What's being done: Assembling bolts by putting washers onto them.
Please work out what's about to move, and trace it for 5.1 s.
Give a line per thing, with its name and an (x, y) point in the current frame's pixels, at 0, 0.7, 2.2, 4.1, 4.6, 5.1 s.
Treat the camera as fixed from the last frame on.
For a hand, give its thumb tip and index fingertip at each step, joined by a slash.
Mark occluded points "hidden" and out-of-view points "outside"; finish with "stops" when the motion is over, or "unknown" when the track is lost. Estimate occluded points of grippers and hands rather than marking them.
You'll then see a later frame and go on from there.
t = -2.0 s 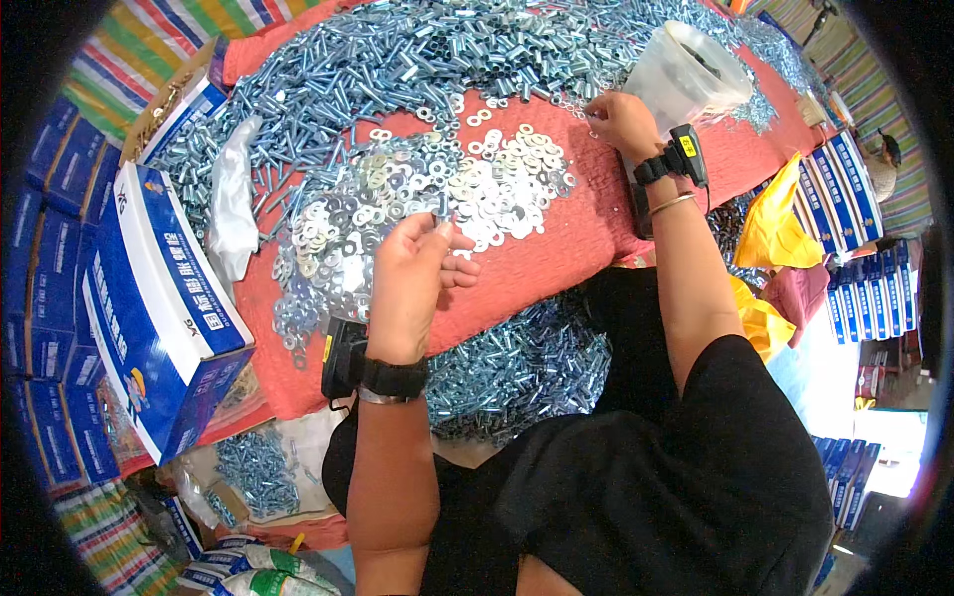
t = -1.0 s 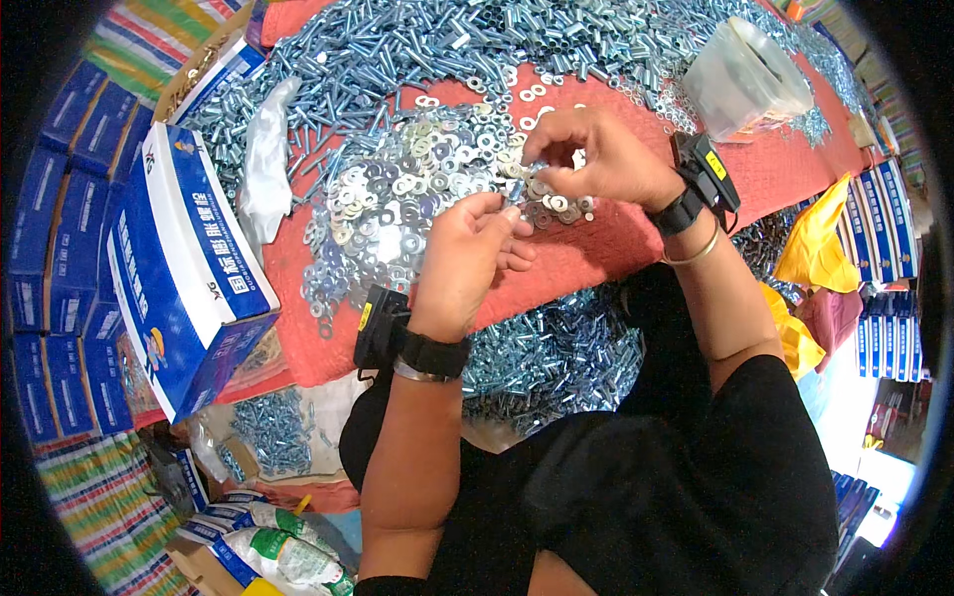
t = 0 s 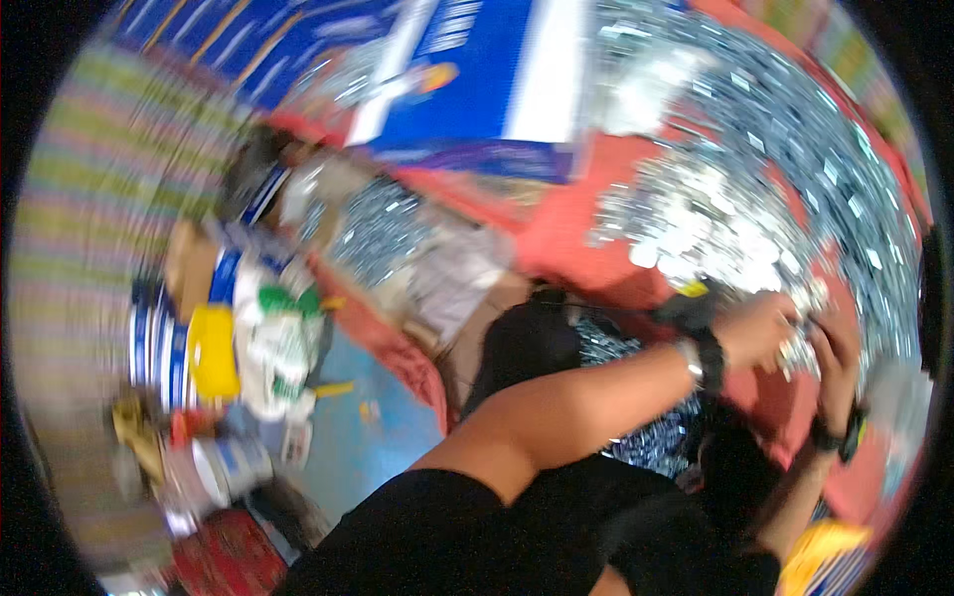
blue-silver bolt with sleeve: (799, 313) (823, 294) (822, 318) hidden hidden hidden
left hand: (794, 331)/(796, 335) (803, 309)/(811, 302) (805, 338)/(813, 338) (775, 324)/(777, 311) (770, 287)/(764, 296) (738, 202)/(744, 200)
right hand: (817, 334)/(814, 320) (833, 304)/(829, 277) (832, 340)/(831, 320) (847, 334)/(801, 335) (842, 329)/(811, 355) (763, 165)/(756, 151)

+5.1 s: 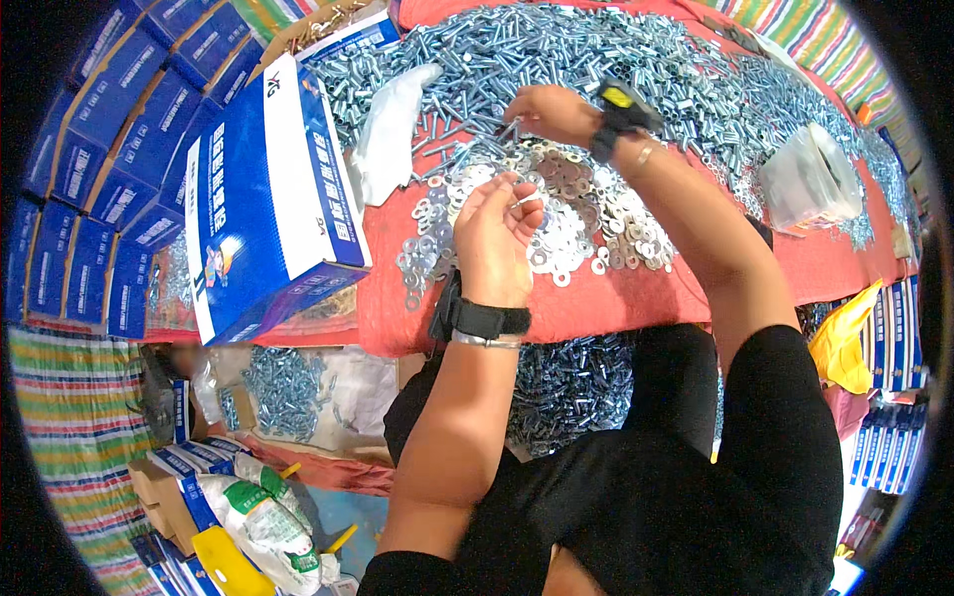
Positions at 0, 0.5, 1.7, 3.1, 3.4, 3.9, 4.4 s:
left hand: (503, 185)/(509, 177) (491, 185)/(496, 179) (601, 227)/(604, 222) (604, 227)/(605, 226) (596, 222)/(597, 219) stops
right hand: (524, 126)/(511, 120) (513, 121)/(519, 111) (699, 171)/(696, 161) (700, 170)/(703, 163) (680, 178)/(673, 169) (673, 177)/(665, 168) (684, 181)/(681, 170)

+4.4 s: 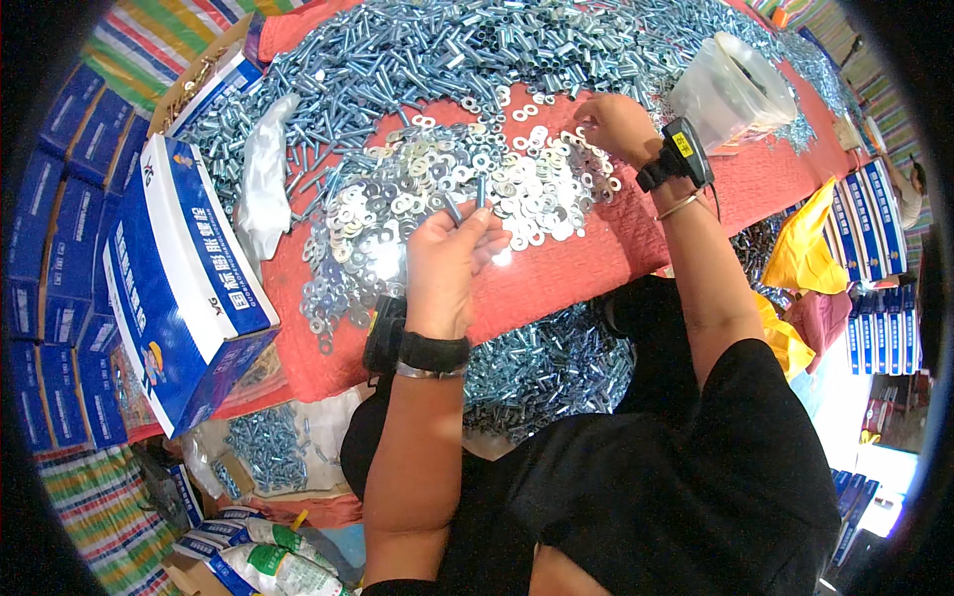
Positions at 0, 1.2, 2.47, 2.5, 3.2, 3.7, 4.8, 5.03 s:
blue-silver steel bolt: (453, 210) (444, 206) (448, 206) (448, 206) (478, 211) (469, 218) (451, 212) (464, 216)
blue-silver steel bolt: (481, 192) (472, 186) (469, 190) (469, 190) (504, 204) (488, 203) (485, 201) (491, 209)
left hand: (483, 211)/(486, 207) (469, 207)/(473, 203) (476, 208)/(482, 202) (475, 208)/(481, 201) (508, 226)/(510, 221) (503, 231)/(504, 216) (488, 204)/(501, 197) (501, 213)/(504, 217)
right hand: (589, 130)/(583, 119) (546, 86)/(559, 78) (492, 182)/(469, 166) (493, 181)/(469, 165) (483, 175)/(468, 163) (483, 222)/(477, 209) (583, 131)/(584, 126) (582, 126)/(588, 125)

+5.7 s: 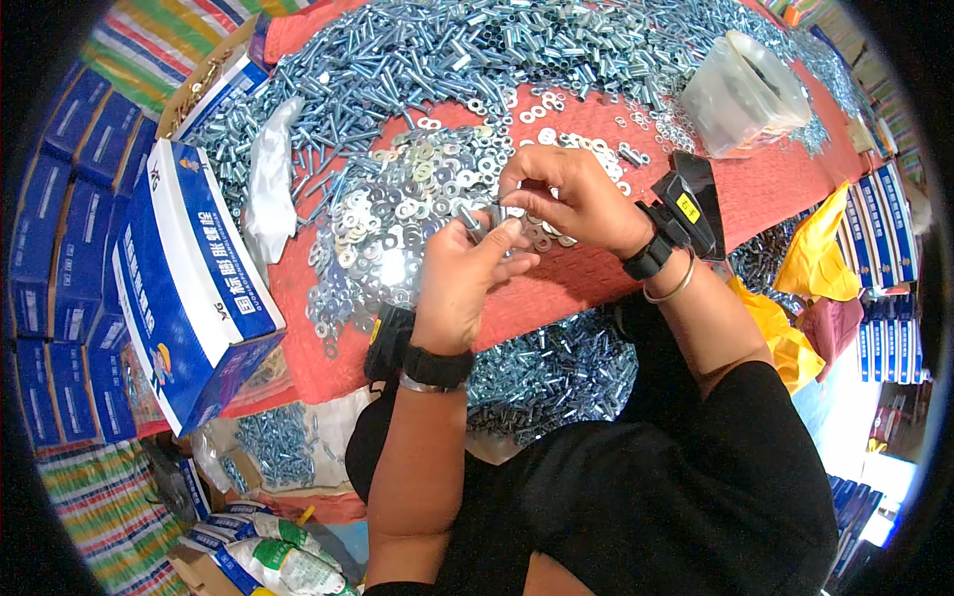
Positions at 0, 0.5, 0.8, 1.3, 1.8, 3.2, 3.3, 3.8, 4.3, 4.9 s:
blue-silver steel bolt: (470, 222) (468, 223) (476, 218) (487, 220) (496, 224) (484, 233) (479, 235) (462, 230) (454, 227) (452, 227)
blue-silver steel bolt: (496, 216) (499, 220) (506, 209) (513, 210) (524, 216) (525, 213) (522, 215) (501, 205) (489, 203) (485, 202)
left hand: (509, 225)/(509, 224) (505, 228)/(499, 227) (511, 231)/(507, 228) (518, 231)/(520, 227) (528, 237)/(523, 236) (521, 234)/(528, 232) (521, 234)/(526, 232) (504, 224)/(509, 215) (493, 219)/(499, 214) (494, 217)/(500, 215)
right hand: (512, 202)/(514, 188) (522, 214)/(521, 202) (572, 138)/(574, 131) (599, 139)/(604, 134) (517, 172)/(513, 168) (586, 116)/(589, 113) (613, 124)/(614, 120) (602, 143)/(604, 133) (631, 149)/(635, 143) (643, 142)/(651, 137)

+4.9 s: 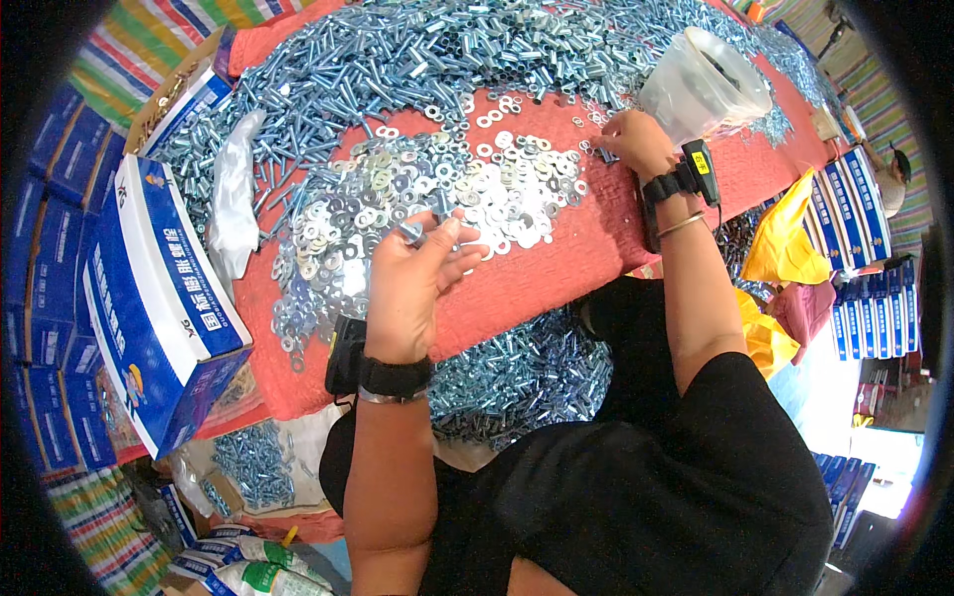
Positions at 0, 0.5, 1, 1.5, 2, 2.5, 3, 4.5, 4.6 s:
blue-silver steel bolt: (410, 232) (406, 230) (407, 232) (407, 233) (431, 231) (452, 243) (455, 244) hidden hidden
blue-silver steel bolt: (443, 206) (439, 202) (440, 204) (440, 205) (463, 210) (489, 226) (491, 230) hidden hidden
left hand: (451, 221)/(457, 219) (446, 217)/(449, 216) (448, 218)/(453, 217) (445, 219)/(451, 219) (468, 228)/(474, 228) (489, 247)/(485, 245) (494, 251)/(489, 246) (480, 244)/(472, 241) (480, 244)/(472, 241)
right hand: (603, 141)/(610, 135) (615, 137)/(613, 133) (609, 132)/(608, 126) (591, 151)/(597, 146) (546, 168)/(539, 157) (516, 214)/(499, 201) (506, 222)/(488, 209) (530, 121)/(516, 189) (529, 125)/(517, 193)

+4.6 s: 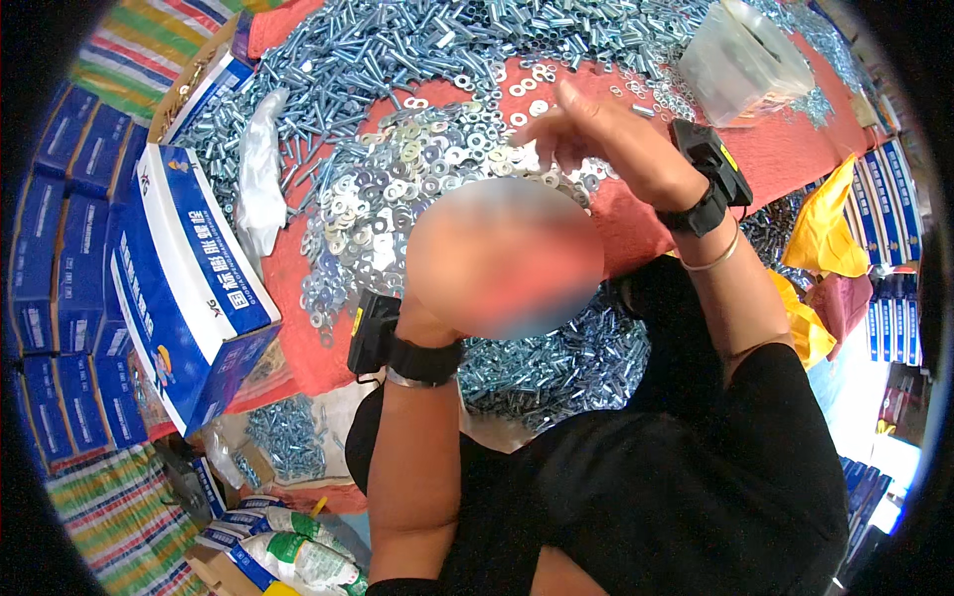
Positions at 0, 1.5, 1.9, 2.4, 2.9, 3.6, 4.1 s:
blue-silver steel bolt: hidden (486, 212) (484, 218) (508, 228) (561, 309) (452, 201) (456, 199)
blue-silver steel bolt: hidden (525, 200) (522, 209) (550, 224) (592, 324) hidden hidden
left hand: (515, 217)/(507, 213) (524, 225)/(518, 220) (521, 230)/(520, 222) (539, 241)/(541, 235) (577, 335)/(582, 326) (494, 205)/(500, 195) (492, 203)/(500, 193)
right hand: (564, 91)/(553, 163) (623, 156)/(630, 144) (637, 126)/(638, 121) (618, 105)/(622, 101) (555, 111)/(563, 104) (644, 138)/(635, 126) (633, 150)/(628, 136)

